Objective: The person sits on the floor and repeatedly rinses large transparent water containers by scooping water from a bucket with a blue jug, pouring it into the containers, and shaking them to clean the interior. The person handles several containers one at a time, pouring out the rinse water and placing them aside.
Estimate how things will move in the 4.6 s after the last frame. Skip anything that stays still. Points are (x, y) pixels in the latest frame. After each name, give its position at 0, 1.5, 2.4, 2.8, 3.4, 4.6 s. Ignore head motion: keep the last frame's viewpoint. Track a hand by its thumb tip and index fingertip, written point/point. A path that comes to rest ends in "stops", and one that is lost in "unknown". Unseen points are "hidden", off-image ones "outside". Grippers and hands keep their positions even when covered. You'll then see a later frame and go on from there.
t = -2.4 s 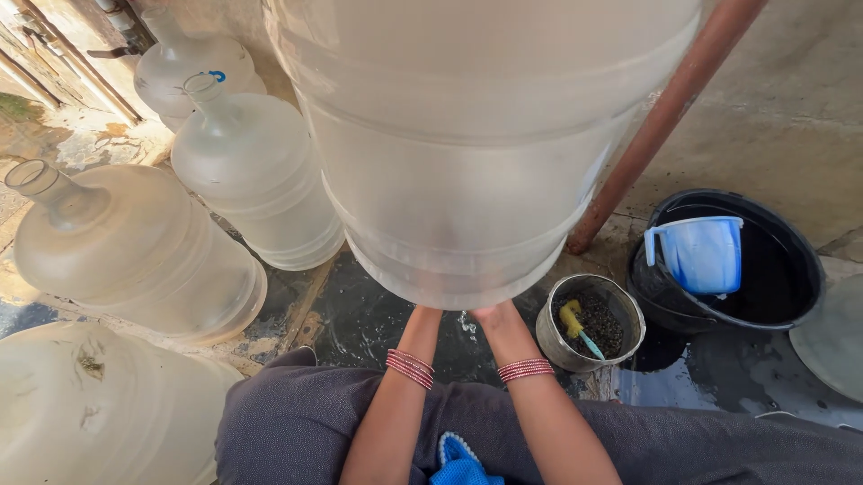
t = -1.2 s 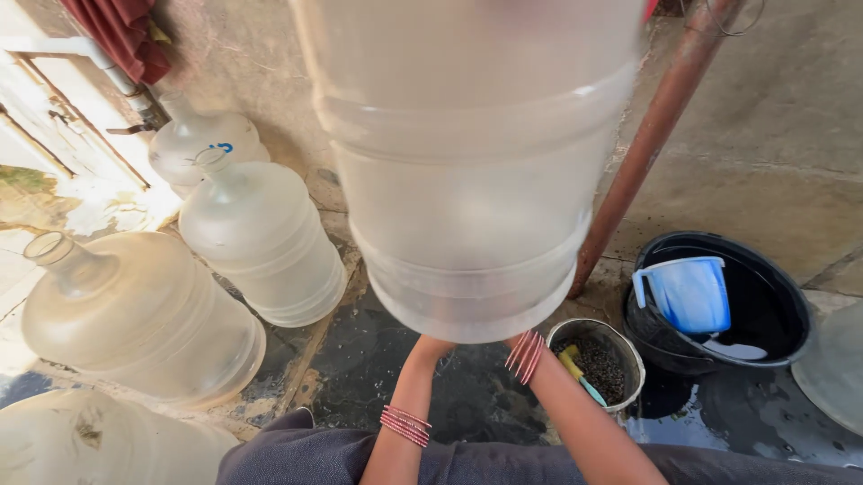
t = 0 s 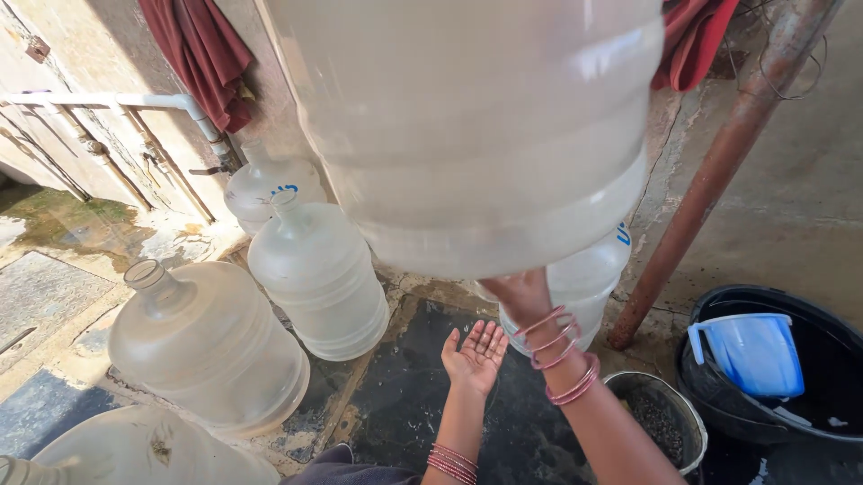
large transparent water container: (465, 115) (504, 180) (417, 222) (432, 183) (384, 221) (485, 205)
left hand: (457, 333)/(479, 326) (456, 323)/(465, 308) (444, 336)/(466, 319) (420, 307)/(441, 288) (338, 298)/(377, 268) (359, 274)/(396, 245)
right hand: (506, 334)/(513, 315) (486, 345)/(493, 328) (473, 383)/(474, 359) (499, 351)/(503, 325) (530, 367)/(553, 322) (594, 379)/(606, 320)

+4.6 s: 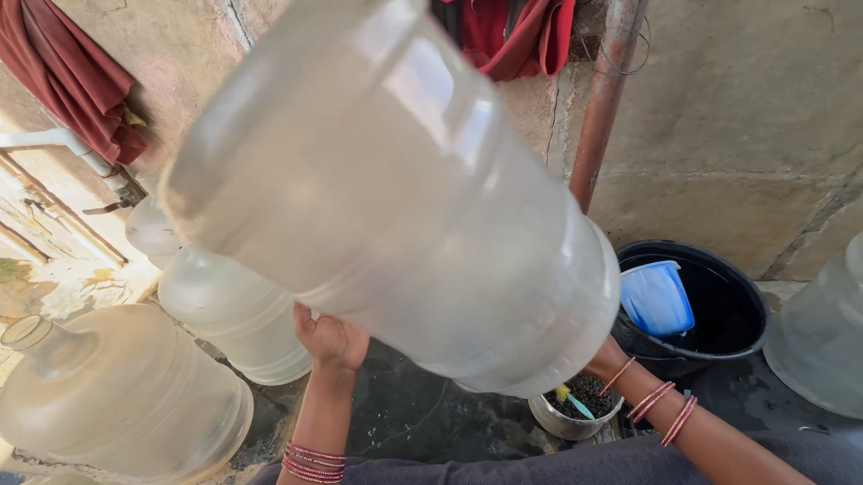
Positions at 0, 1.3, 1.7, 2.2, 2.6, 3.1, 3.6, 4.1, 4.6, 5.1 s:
large transparent water container: (411, 209) (448, 217) (420, 232) (402, 249) (484, 192) (417, 213) (391, 256) (468, 229) (473, 189) (397, 258)
left hand: (299, 288)/(333, 256) (326, 284)/(367, 264) (338, 295)/(371, 270) (338, 299)/(365, 277) (311, 293)/(370, 262) (301, 298)/(367, 261) (315, 296)/(345, 271) (293, 289)/(350, 255) (289, 288)/(356, 245) (324, 307)/(368, 279)
right hand: (532, 352)/(534, 297) (537, 357)/(531, 310) (535, 360)/(533, 322) (555, 361)/(554, 325) (539, 353)/(538, 313) (526, 363)/(530, 325) (535, 368)/(538, 327) (550, 370)/(544, 324) (532, 367)/(534, 312) (532, 362)/(536, 313)

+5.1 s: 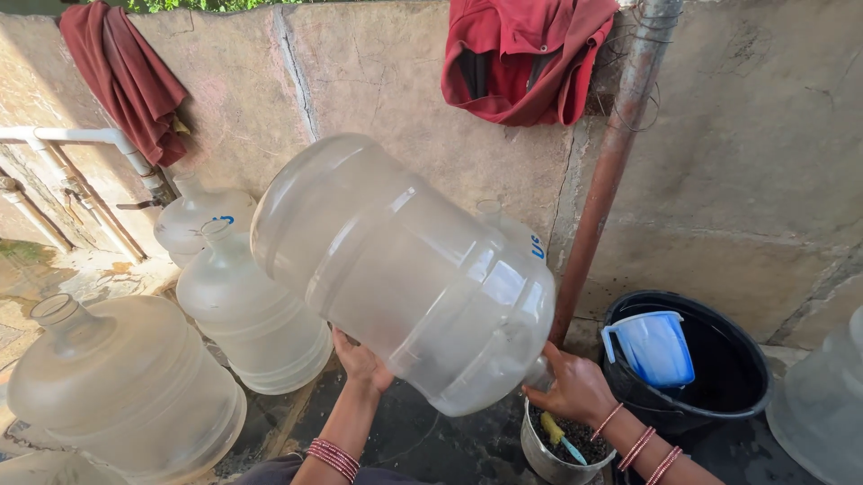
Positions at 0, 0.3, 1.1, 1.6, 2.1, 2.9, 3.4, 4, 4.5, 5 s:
large transparent water container: (407, 276) (505, 227) (501, 234) (478, 212) (409, 233) (484, 222) (455, 202) outside outside outside
left hand: (334, 317)/(378, 294) (327, 295)/(392, 278) (340, 302)/(385, 275) (339, 308)/(399, 280) (366, 303)/(394, 284) (357, 289)/(408, 269) (391, 300)/(441, 271) (514, 373)/(520, 289) (347, 372)/(343, 326) (337, 376)/(342, 364)
right hand: (532, 390)/(539, 342) (540, 382)/(542, 350) (547, 393)/(548, 364) (554, 382)/(557, 347) (550, 390)/(563, 356) (561, 371)/(568, 331) (628, 373)/(641, 340) outside outside outside

